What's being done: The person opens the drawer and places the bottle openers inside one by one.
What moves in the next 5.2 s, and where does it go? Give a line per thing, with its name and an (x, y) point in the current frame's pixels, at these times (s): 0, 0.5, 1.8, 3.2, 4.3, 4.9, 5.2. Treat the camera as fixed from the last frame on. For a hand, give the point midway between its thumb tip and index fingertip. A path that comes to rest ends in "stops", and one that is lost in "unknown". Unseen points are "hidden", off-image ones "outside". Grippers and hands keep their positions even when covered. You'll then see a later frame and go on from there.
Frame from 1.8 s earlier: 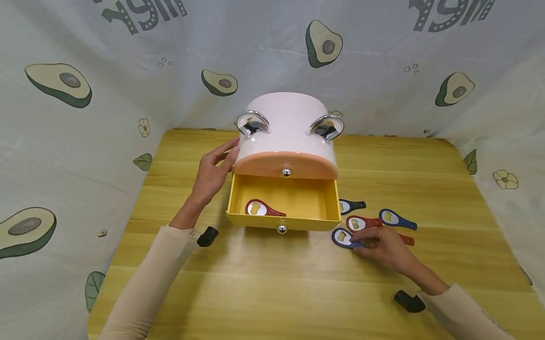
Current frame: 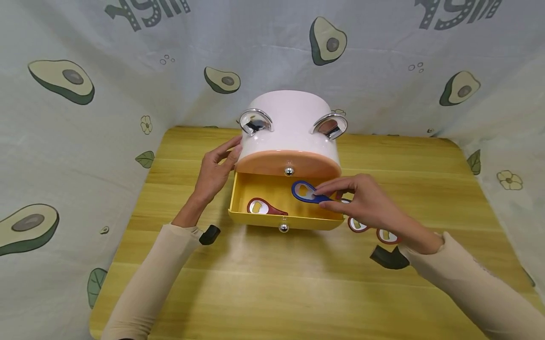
blue bottle opener: (310, 194) (306, 205) stops
red bottle opener: (389, 236) (389, 236) (389, 236) (389, 236) (388, 233) (385, 218) (378, 206)
right hand: (330, 203) (324, 202) (316, 246) (398, 229) (407, 244) (405, 230) (398, 216)

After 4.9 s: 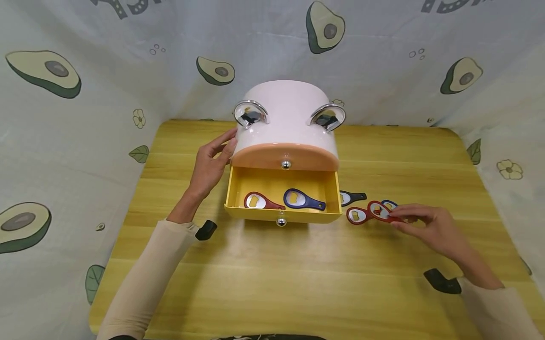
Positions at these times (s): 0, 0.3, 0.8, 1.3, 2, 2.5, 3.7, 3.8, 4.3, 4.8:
red bottle opener: (385, 213) (378, 201) (351, 191) (308, 189) (285, 195) (286, 198) (286, 194) (286, 194) (286, 194) hidden
yellow drawer with silver knob: (283, 202) (283, 202) (283, 202) (283, 202) (283, 202) (283, 202) (283, 202) (283, 202) (282, 195) (283, 181)
right hand: (404, 223) (398, 210) (371, 201) (327, 196) (303, 198) (308, 204) (290, 227) (290, 227) (288, 215) (289, 191)

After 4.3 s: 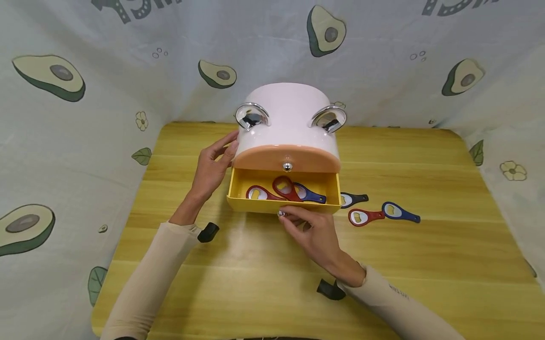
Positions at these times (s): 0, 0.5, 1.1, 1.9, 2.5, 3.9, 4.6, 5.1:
yellow drawer with silver knob: (284, 196) (285, 182) stops
gray-green drawer with silver knob: hidden (273, 193) (273, 193) (274, 191) (274, 191) (275, 193) (281, 200) (283, 206)
left hand: (246, 137) (246, 137) (246, 137) (246, 137) (247, 137) (252, 147) (254, 151) (249, 143)
right hand: (290, 217) (290, 192) (291, 185) (292, 199) (289, 198) (290, 199) (290, 212) (289, 225)

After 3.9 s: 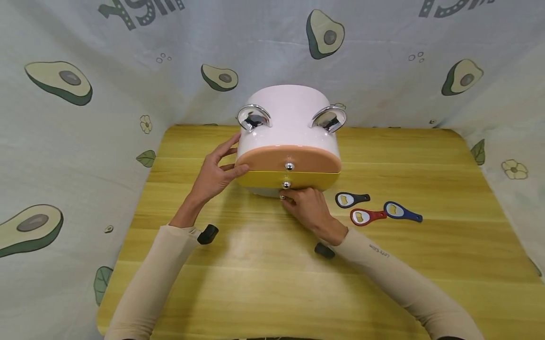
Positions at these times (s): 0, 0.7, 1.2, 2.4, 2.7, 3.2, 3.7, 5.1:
gray-green drawer with silver knob: (276, 193) (282, 199) (284, 205) stops
red bottle opener: (366, 216) (366, 216) (366, 216) (365, 217) (365, 217) (362, 217) (360, 210) (276, 204)
right hand: (291, 199) (291, 212) (290, 224) (369, 217) (380, 221) (376, 223) (377, 217) (289, 209)

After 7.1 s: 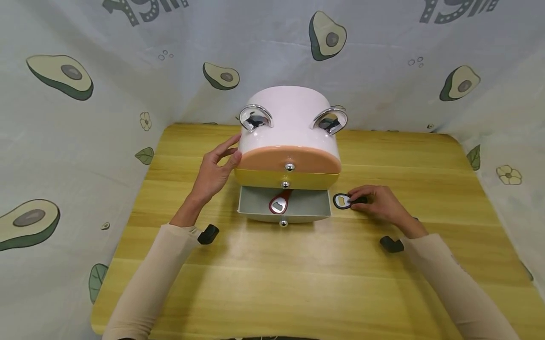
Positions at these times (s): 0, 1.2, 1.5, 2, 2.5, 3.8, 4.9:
black bottle opener: (348, 201) (349, 198) (350, 197) (336, 225) (333, 232) (335, 229) (348, 219)
right hand: (362, 205) (365, 204) (367, 202) (360, 201) (345, 230) (349, 234) (361, 223)

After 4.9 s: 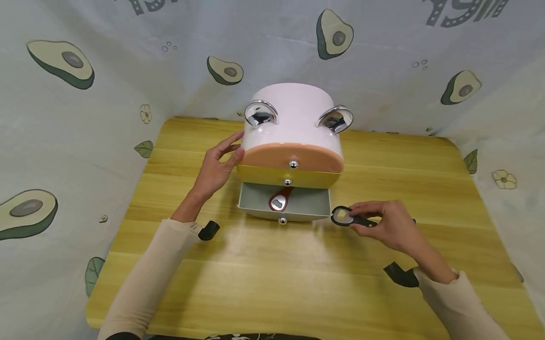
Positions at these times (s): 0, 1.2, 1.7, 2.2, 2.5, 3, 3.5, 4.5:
black bottle opener: (350, 218) (302, 202) (280, 207) stops
blue bottle opener: (413, 221) (413, 221) (413, 221) (396, 211) (397, 213) (397, 214) (385, 212) (310, 208)
right hand: (362, 223) (312, 208) (336, 203) (386, 212) (396, 216) (394, 219) (383, 215) (305, 213)

